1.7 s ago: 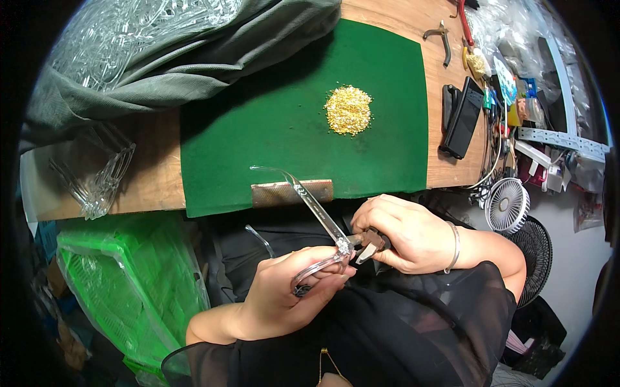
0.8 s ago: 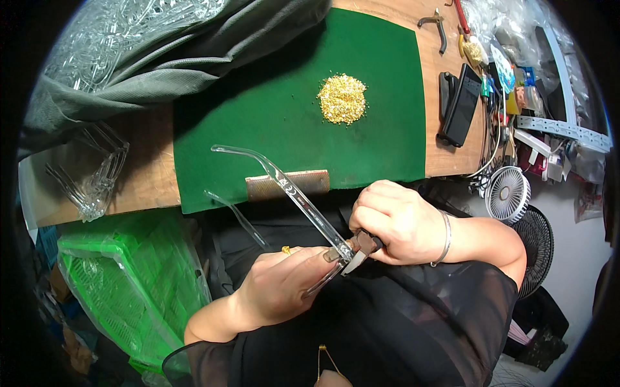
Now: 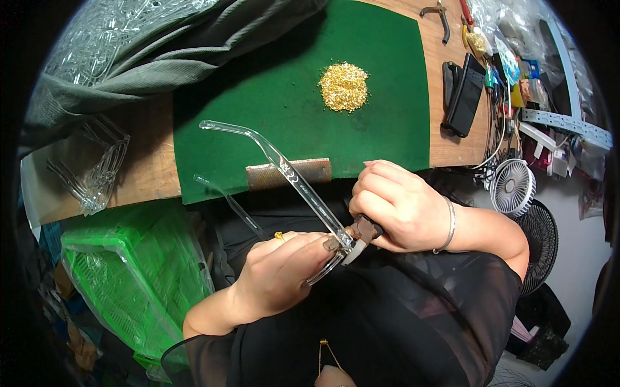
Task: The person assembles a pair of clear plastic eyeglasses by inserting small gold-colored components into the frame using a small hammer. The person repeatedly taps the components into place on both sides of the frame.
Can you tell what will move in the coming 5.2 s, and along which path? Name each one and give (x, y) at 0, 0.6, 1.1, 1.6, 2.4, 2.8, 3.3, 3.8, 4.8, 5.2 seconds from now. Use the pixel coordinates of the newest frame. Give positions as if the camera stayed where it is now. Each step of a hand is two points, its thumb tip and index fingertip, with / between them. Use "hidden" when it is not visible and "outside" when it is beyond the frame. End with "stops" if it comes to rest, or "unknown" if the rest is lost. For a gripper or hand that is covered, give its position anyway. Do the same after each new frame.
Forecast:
clear plastic eyeglasses frame: (331, 224) (324, 215) (299, 256) (277, 281) (317, 202) (322, 205) (298, 206) (303, 219) (305, 217) (292, 223)
rusty pliers with padded jaws: (363, 230) (359, 217) (360, 148) (362, 149) (379, 221) (386, 220) (373, 202) (337, 221) (336, 217) (339, 152)
left hand: (325, 255)/(342, 240) (320, 248)/(331, 231) (296, 270)/(315, 203) (264, 271)/(301, 207) (330, 244)/(327, 220) (327, 240)/(327, 224) (320, 244)/(314, 219) (307, 243)/(309, 229) (309, 243)/(313, 229) (291, 229)/(289, 155)
right hand: (360, 227)/(364, 210) (357, 224)/(359, 206) (349, 172)/(338, 143) (342, 164)/(336, 148) (331, 238)/(326, 215) (332, 238)/(326, 215) (356, 200)/(358, 183) (343, 215)/(340, 200) (341, 211)/(335, 194) (353, 159)/(344, 122)

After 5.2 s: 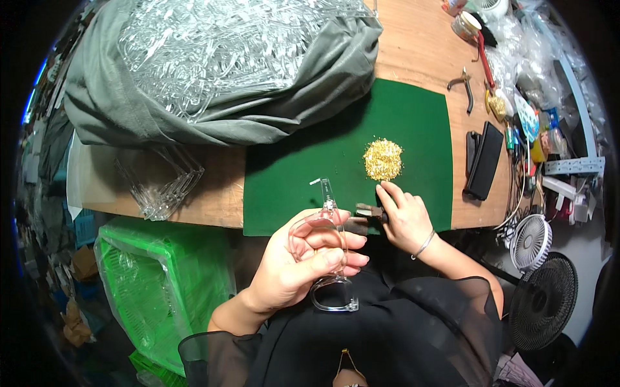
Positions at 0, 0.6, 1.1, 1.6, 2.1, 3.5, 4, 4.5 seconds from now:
clear plastic eyeglasses frame: (337, 253) (305, 231) (340, 224) (364, 235) (372, 241) (369, 254) stops
rusty pliers with padded jaws: (376, 212) (414, 191) (396, 183) (414, 266) (425, 262) (394, 268) (396, 266) (393, 260)
left hand: (337, 255)/(341, 209) (327, 264)/(316, 247) (360, 261)/(335, 200) (368, 265)/(362, 216) (372, 274)/(370, 227) (364, 281)/(369, 238) (363, 279)/(366, 236) (356, 279)/(363, 236)
right hand: (387, 219)/(382, 187) (409, 201)/(410, 187) (389, 192)/(398, 185) (374, 256)/(378, 248) (377, 266)/(380, 256) (381, 288)/(388, 276) (379, 285)/(396, 274) (383, 277)/(391, 262)

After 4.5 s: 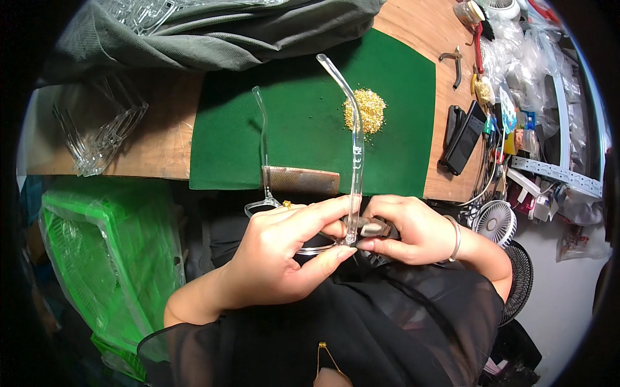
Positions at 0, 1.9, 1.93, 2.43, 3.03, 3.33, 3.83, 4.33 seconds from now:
clear plastic eyeglasses frame: (354, 215) (382, 240) (369, 238) (353, 219) (352, 210) (323, 210) (352, 217) (369, 208)
rusty pliers with padded jaws: (376, 228) (391, 218) (392, 213) (407, 201) (387, 199) (380, 203) (379, 141) (425, 220)
left hand: (338, 250)/(353, 197) (358, 279)/(374, 235) (355, 279)/(369, 227) (350, 260)/(346, 176) (349, 244)/(349, 174) (337, 255)/(329, 179) (355, 267)/(354, 182) (368, 251)/(366, 180)
right hand: (364, 248)/(373, 230) (367, 198)/(373, 188) (370, 196)/(375, 187) (375, 229)/(364, 226) (359, 223)/(353, 211) (370, 207)/(376, 194) (370, 145)/(378, 141) (376, 212)/(383, 205)

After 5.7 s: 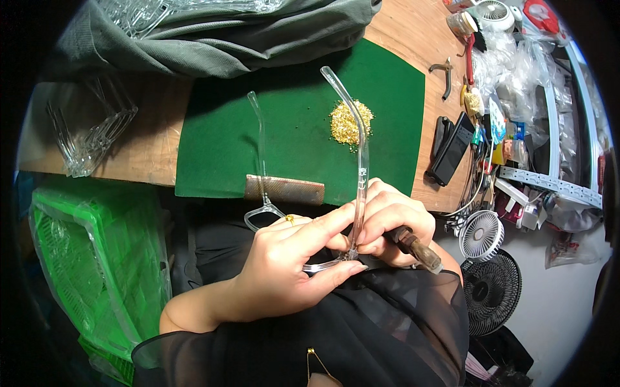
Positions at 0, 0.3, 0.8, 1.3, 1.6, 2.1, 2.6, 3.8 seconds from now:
clear plastic eyeglasses frame: (356, 227) (356, 230) (357, 231) (356, 236) (346, 236) (348, 237) (343, 232) (319, 251)
rusty pliers with padded jaws: (409, 242) (403, 255) (406, 252) (415, 233) (368, 254) (364, 255) (364, 249) (359, 252)
left hand: (348, 267)/(353, 200) (346, 270)/(351, 205) (349, 273)/(356, 206) (347, 278)/(355, 208) (340, 277)/(351, 211) (339, 278)/(350, 210) (337, 274)/(345, 207) (323, 271)/(358, 250)
right hand: (354, 251)/(362, 238) (353, 250)/(360, 239) (351, 252)/(360, 242) (368, 243)/(370, 232) (357, 274)/(363, 260) (355, 275)/(364, 260) (349, 270)/(362, 257) (362, 241)/(372, 238)

